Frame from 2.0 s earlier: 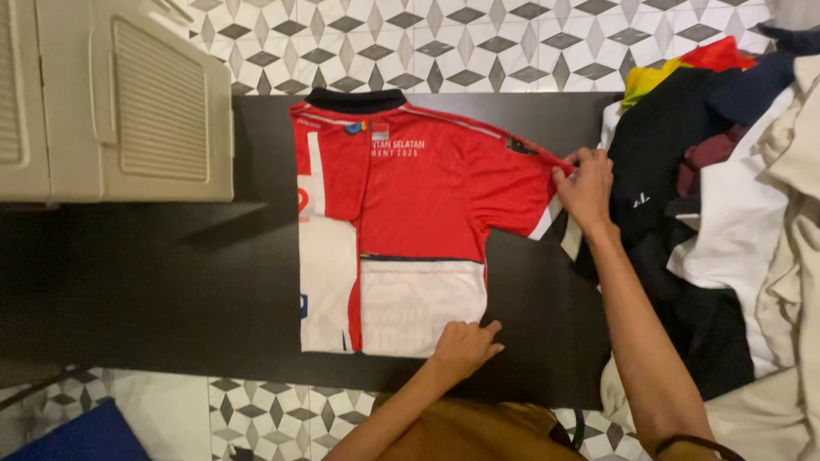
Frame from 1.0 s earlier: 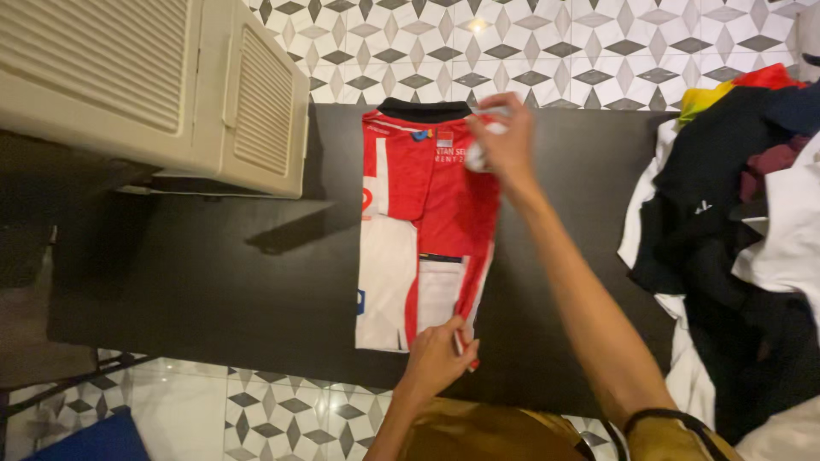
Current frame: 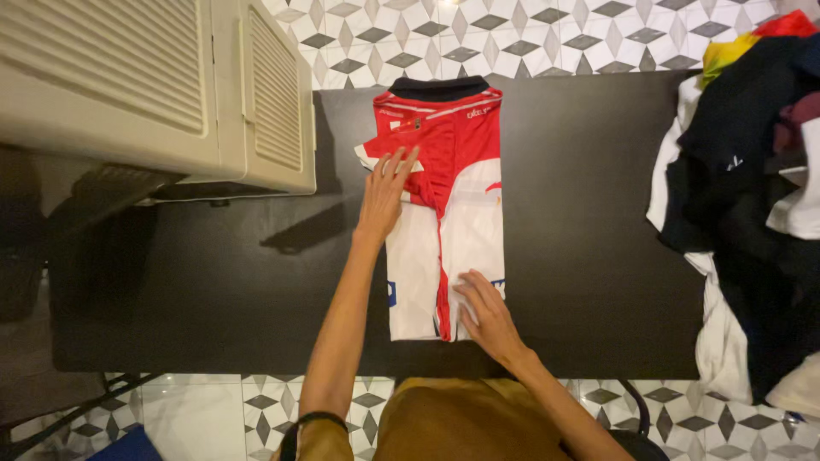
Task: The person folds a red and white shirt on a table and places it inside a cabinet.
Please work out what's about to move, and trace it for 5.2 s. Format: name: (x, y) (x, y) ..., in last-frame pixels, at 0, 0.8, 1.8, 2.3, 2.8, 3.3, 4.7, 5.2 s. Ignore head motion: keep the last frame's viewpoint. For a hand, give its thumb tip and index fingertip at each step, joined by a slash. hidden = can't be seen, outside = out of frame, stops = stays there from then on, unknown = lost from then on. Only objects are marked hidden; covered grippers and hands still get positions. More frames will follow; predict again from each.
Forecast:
red and white polo shirt: (442, 211) (449, 216) (458, 229) (456, 221) stops
left hand: (388, 190)/(413, 150) (400, 197)/(409, 160) (391, 183)/(379, 176) (418, 151)/(407, 146) (452, 164)/(448, 157) (451, 218)/(441, 214) (476, 249)/(456, 211) (477, 250)/(459, 211)
right hand: (463, 308)/(458, 288) (458, 320)/(449, 288) (418, 246)/(411, 227) (442, 222)/(446, 214) (483, 220)/(481, 226) (479, 177)/(484, 173) (446, 161)/(445, 131) (483, 135)/(493, 104)

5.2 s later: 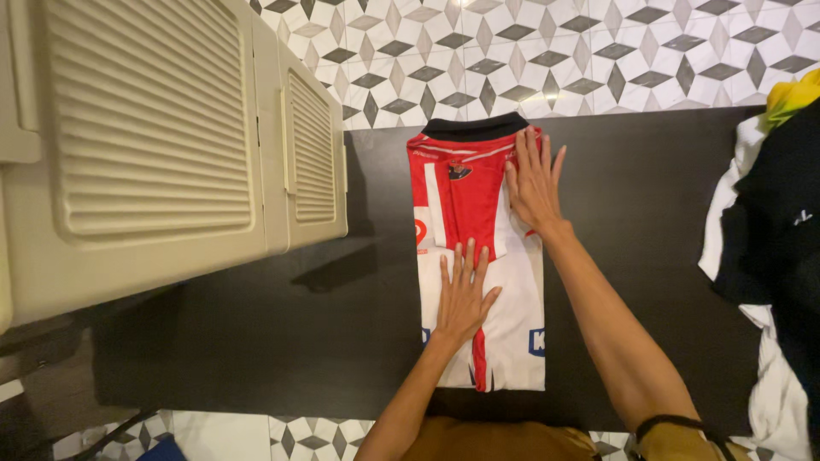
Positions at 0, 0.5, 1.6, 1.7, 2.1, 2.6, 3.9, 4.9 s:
red and white polo shirt: (478, 250) (478, 250) (459, 307) (461, 305) (458, 309) (458, 305) (482, 258) (481, 256)
left hand: (501, 287)/(483, 247) (461, 249)/(443, 218) (453, 444)/(457, 427) (449, 438)/(457, 419) (449, 429)/(454, 413) (444, 429)/(457, 415) (474, 289)/(474, 282) (464, 284)/(464, 272)
right hand: (510, 165)/(522, 132) (512, 286)/(512, 264) (487, 457)/(477, 435) (484, 453)/(474, 432) (471, 458)/(468, 431) (479, 434)/(469, 420) (537, 292)/(541, 272) (535, 279)/(542, 260)

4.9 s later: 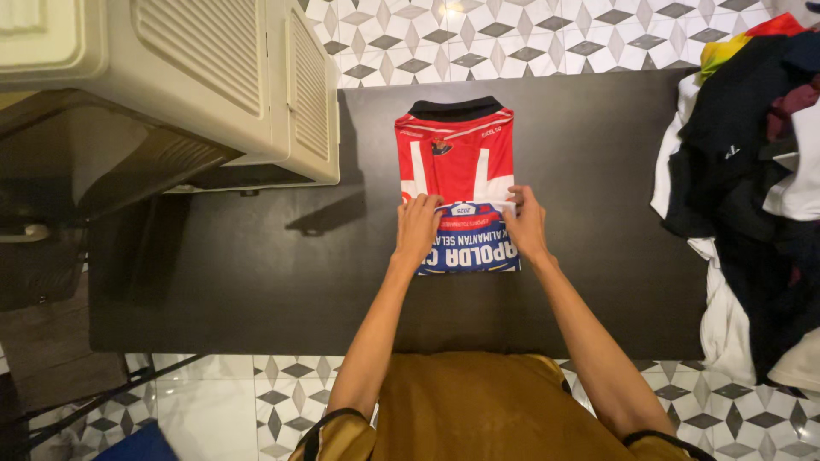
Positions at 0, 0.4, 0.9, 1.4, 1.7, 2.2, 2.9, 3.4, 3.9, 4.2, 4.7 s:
red and white polo shirt: (457, 187) (455, 188) (454, 190) (454, 190) (454, 190) (454, 190) (455, 191) (455, 196) (462, 245) stops
left hand: (442, 211)/(442, 199) (463, 241)/(461, 213) (458, 241)/(441, 209) (458, 243)/(439, 209) (464, 247)/(453, 213) (463, 269)/(446, 226) (428, 280)/(436, 272) (424, 281)/(434, 265) (427, 283)/(426, 268) (421, 232)/(417, 223) (416, 223)/(414, 218)
right hand: (507, 207)/(513, 189) (484, 229)/(482, 209) (470, 242)/(483, 208) (476, 245)/(499, 210) (476, 240)/(492, 207) (477, 256)/(489, 218) (497, 280)/(487, 269) (501, 277)/(497, 262) (517, 279)/(514, 264) (501, 225)/(508, 210) (507, 214)/(509, 205)

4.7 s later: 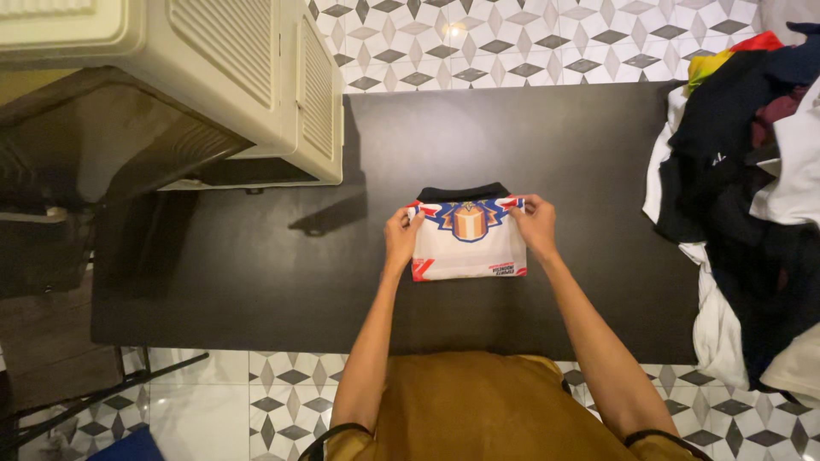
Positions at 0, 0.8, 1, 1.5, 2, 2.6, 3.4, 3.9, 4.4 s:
red and white polo shirt: (468, 236) (467, 230) (467, 230) (472, 229) (472, 240) (478, 214) (474, 218) (489, 230) (486, 230)
left hand: (422, 214)/(420, 210) (457, 223)/(437, 193) (453, 228)/(434, 198) (440, 211)/(422, 179) (439, 225)/(431, 204) (442, 264)/(448, 246) (453, 228)/(439, 221) (496, 232)/(493, 205) (496, 245)/(498, 227)
right hand: (511, 207)/(513, 199) (480, 220)/(492, 189) (480, 227)/(493, 195) (504, 209)/(529, 175) (509, 219)/(512, 206) (522, 267)/(514, 243) (520, 230)/(529, 223) (501, 262)/(500, 266) (514, 219)/(520, 206)

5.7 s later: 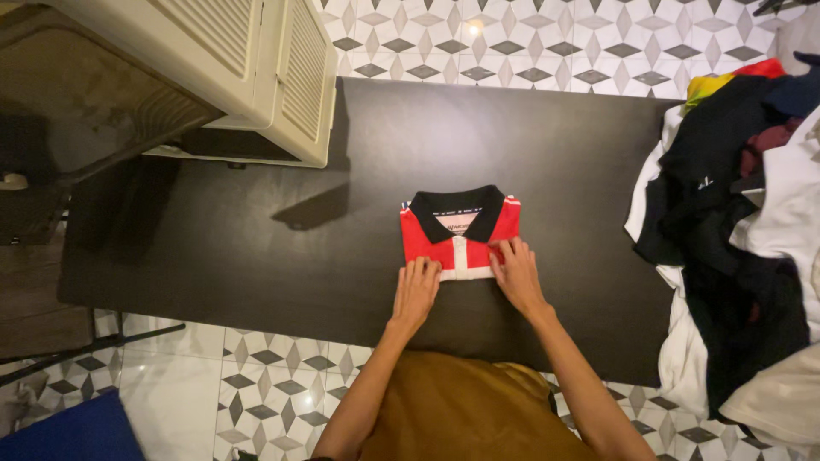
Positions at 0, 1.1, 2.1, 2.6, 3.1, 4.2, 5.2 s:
red and white polo shirt: (461, 236) (354, 263) (51, 301) (51, 301) (51, 301) (216, 249) (129, 253)
smoky translucent cabinet door: (83, 96) (83, 96) (83, 96) (127, 116) (204, 163) (137, 182) (137, 182)
smoky translucent cabinet door: (233, 145) (233, 145) (233, 145) (233, 145) (233, 145) (233, 145) (204, 132)
left hand: (439, 274)/(437, 266) (332, 254)/(321, 248) (64, 218)/(16, 194) (77, 275)/(46, 259) (206, 327)/(153, 266) (190, 249)/(191, 240) (126, 269)/(109, 239)
right hand: (490, 257)/(492, 244) (423, 263)/(430, 255) (267, 256)/(271, 244) (198, 275)/(197, 251) (216, 280)/(226, 234) (247, 260)/(260, 256) (150, 165)/(162, 140)

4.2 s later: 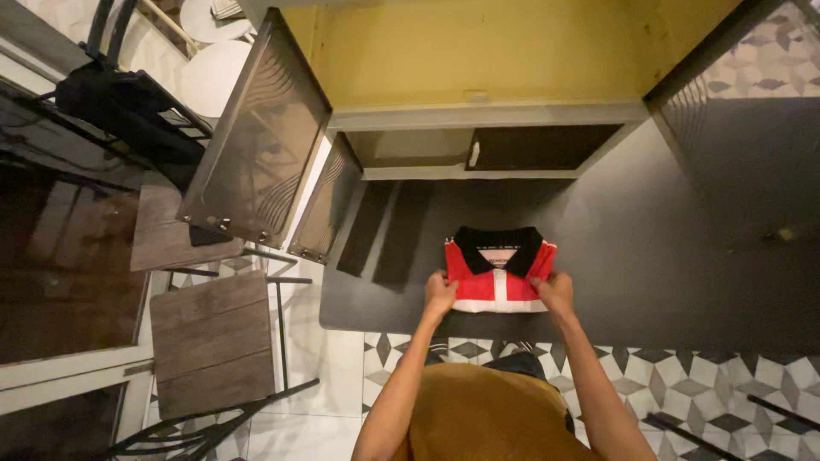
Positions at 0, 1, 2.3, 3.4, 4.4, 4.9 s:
red and white polo shirt: (500, 271) (450, 277) (445, 281) (434, 280) (460, 239) (469, 240)
smoky translucent cabinet door: (538, 149) (545, 150) (637, 208) (616, 199) stops
left hand: (458, 279)/(449, 273) (447, 293)/(434, 264) (398, 289)/(381, 276) (399, 273)/(383, 271) (413, 248)/(405, 237) (421, 227)/(417, 214)
right hand: (531, 277)/(535, 274) (484, 188)/(492, 166) (646, 275)/(688, 275) (469, 278)/(476, 280) (504, 234)/(512, 222) (517, 226)/(518, 205)

